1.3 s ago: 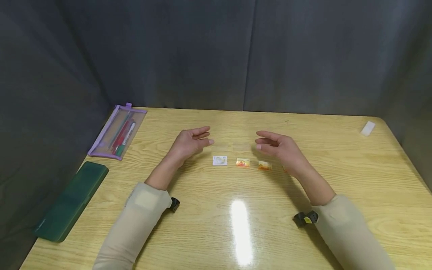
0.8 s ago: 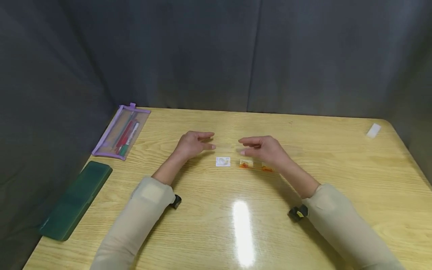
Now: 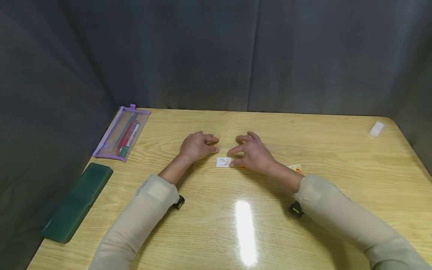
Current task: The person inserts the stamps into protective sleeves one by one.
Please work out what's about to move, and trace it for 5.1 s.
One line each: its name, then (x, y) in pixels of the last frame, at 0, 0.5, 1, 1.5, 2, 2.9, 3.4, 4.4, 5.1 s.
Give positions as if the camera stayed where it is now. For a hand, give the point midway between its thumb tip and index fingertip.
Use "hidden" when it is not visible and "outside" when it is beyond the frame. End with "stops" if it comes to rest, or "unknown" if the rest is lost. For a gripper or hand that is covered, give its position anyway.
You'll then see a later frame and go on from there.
white postage stamp: (223, 162) (223, 161) (225, 175) (224, 176) (224, 174) (230, 190) (229, 189) (241, 146) (265, 132)
clear plastic stamp sleeve: (225, 149) (225, 148) (225, 148) (223, 149) (224, 150) (215, 142) (216, 142) (224, 140) (233, 138)
left hand: (220, 144) (220, 147) (221, 148) (221, 149) (220, 149) (210, 144) (211, 145) (223, 142) (230, 141)
right hand: (230, 159) (229, 159) (229, 161) (227, 170) (228, 172) (225, 179) (228, 178) (244, 141) (267, 134)

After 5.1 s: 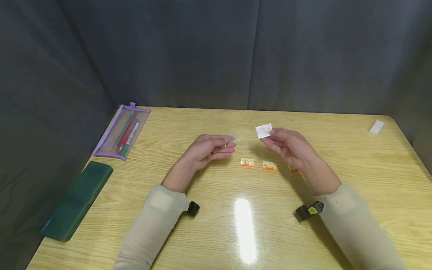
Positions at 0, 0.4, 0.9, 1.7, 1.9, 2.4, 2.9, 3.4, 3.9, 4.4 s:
clear plastic stamp sleeve: (233, 137) (235, 135) (235, 138) (240, 141) stops
left hand: (230, 139) (233, 136) (234, 136) (238, 142) (239, 142) stops

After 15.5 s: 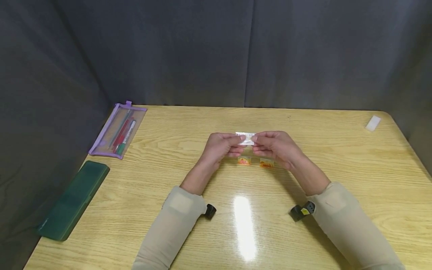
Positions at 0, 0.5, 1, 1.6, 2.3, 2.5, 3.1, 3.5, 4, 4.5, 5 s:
white postage stamp: (247, 139) (247, 140) (241, 139) (228, 133) (221, 136) (221, 135) (220, 137) (216, 139) (217, 141) (217, 141) hidden
clear plastic stamp sleeve: (246, 139) (247, 140) (241, 139) (228, 133) (221, 136) (221, 135) (220, 137) (216, 139) (217, 141) (217, 141) hidden
left hand: (243, 137) (243, 138) (235, 138) (221, 132) (215, 134) (214, 133) (213, 134) (210, 136) (209, 131) (223, 130) (235, 136)
right hand: (251, 139) (251, 138) (246, 138) (241, 130) (233, 133) (232, 133) (227, 135) (228, 136) (233, 131) (260, 134) (261, 141)

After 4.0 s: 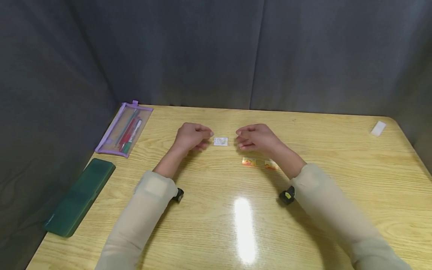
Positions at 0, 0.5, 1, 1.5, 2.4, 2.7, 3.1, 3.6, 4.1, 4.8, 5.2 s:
orange and yellow postage stamp: (249, 161) (249, 161) (249, 161) (249, 161) (250, 161) (251, 160) (256, 146) (266, 135) (275, 137) (272, 138) (269, 138)
clear plastic stamp sleeve: hidden (250, 145) (250, 145) (250, 145) (249, 146) (247, 145) (248, 140) (240, 130) (239, 135) (239, 139) (236, 138)
left hand: (214, 133) (228, 132) (240, 138) (241, 142) (240, 144) (240, 144) (239, 142) (237, 139) stops
right hand: (238, 133) (265, 136) (265, 144) (259, 152) (252, 161) (254, 158) (258, 147) (268, 137) (274, 137) (272, 137) (269, 136)

